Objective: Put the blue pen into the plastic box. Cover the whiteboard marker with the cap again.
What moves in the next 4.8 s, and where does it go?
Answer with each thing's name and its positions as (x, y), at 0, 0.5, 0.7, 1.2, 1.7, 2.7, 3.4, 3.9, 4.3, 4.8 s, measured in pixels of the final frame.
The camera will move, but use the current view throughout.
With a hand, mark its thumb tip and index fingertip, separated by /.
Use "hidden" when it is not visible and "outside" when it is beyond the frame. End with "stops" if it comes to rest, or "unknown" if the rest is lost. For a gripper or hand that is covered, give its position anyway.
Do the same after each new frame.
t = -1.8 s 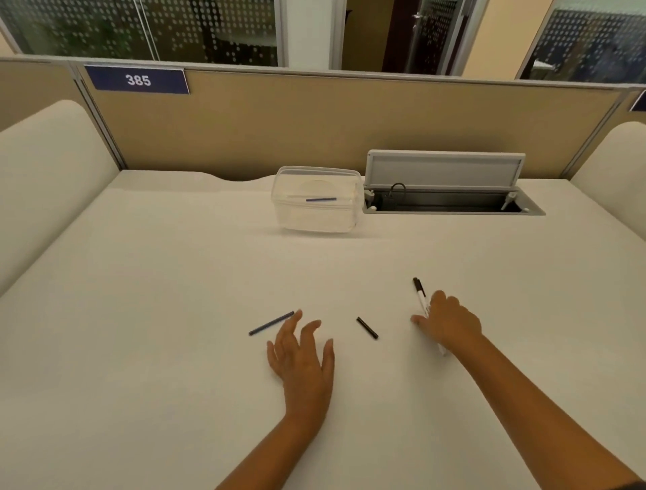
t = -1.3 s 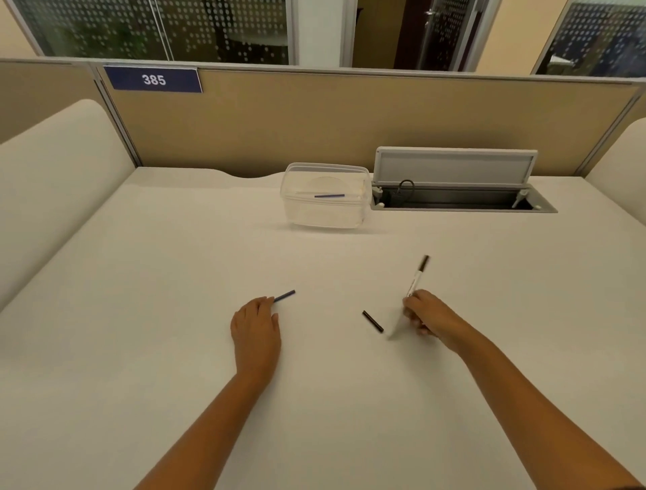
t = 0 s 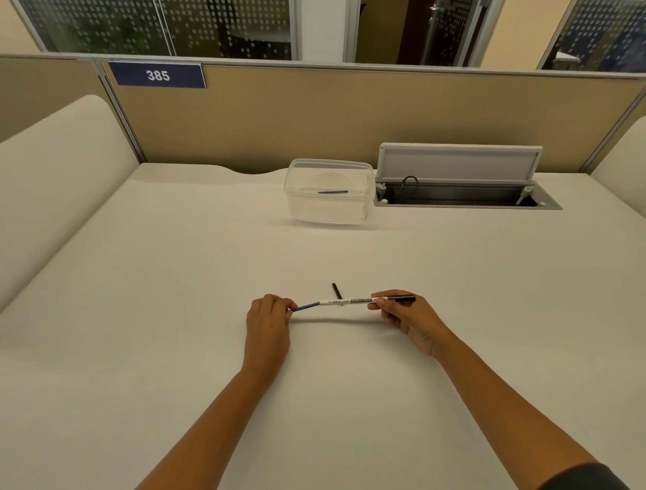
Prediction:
white marker with black cap: (367, 300) (365, 288) (378, 275) (329, 296) (298, 295) (303, 294) (303, 298) (306, 302) (308, 305) (309, 308)
blue ink refill stick: (300, 308) (308, 267) (353, 244) hidden hidden hidden hidden hidden hidden hidden
short black end plug: (337, 293) (337, 293) (337, 293) (337, 293) (337, 293) (339, 292) (351, 280) (355, 291) (356, 294) (348, 298)
left hand: (282, 315)/(290, 311) (271, 300)/(255, 281) (279, 303)/(269, 283) (319, 317)/(317, 290) (312, 313)/(302, 274) (314, 312)/(308, 284) (309, 320)/(310, 299) (310, 334)/(312, 305) (310, 331)/(312, 307) (313, 331)/(318, 309)
right hand: (376, 300)/(371, 298) (374, 293)/(369, 292) (387, 288)/(383, 290) (336, 301)/(331, 301) (342, 297)/(343, 304) (335, 297)/(347, 295) (360, 285)/(363, 287) (365, 292)/(365, 294) (367, 283)/(368, 284) (348, 289)/(352, 287)

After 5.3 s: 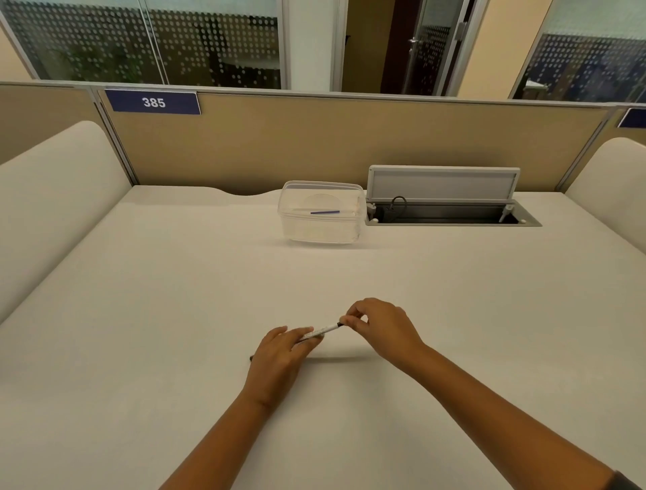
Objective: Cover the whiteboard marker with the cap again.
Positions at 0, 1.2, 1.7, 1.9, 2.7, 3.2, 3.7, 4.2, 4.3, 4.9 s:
short black end plug: (340, 324) (344, 329) (345, 331) (346, 333) (345, 337) (346, 340) (346, 341) (347, 341) (347, 341) (349, 346)
left hand: (301, 351)/(314, 334) (299, 364)/(310, 336) (300, 364)/(314, 339) (301, 364)/(314, 340) (301, 359)/(315, 338) (303, 355)/(312, 338) (302, 361)/(310, 340) stops
right hand: (340, 314)/(344, 322) (342, 325)/(344, 319) (346, 330)/(345, 328) (342, 333)/(344, 330) (347, 331)/(352, 345) (346, 337)/(350, 342) (349, 340)/(349, 343) (353, 334)/(349, 343) (350, 337)/(348, 341) (345, 349)/(344, 329)

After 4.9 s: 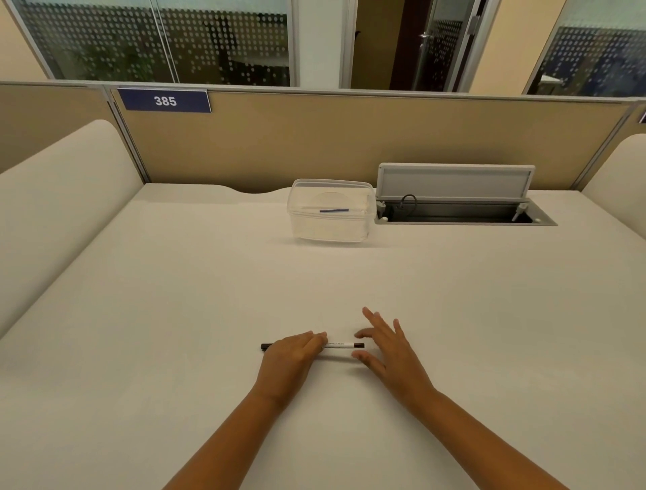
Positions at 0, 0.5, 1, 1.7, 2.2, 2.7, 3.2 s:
right hand: (354, 348)/(353, 328) (360, 347)/(360, 317) (359, 353)/(358, 331) (361, 358)/(366, 358) (358, 355)/(361, 357) (361, 353)/(363, 358) (361, 345)/(353, 354)

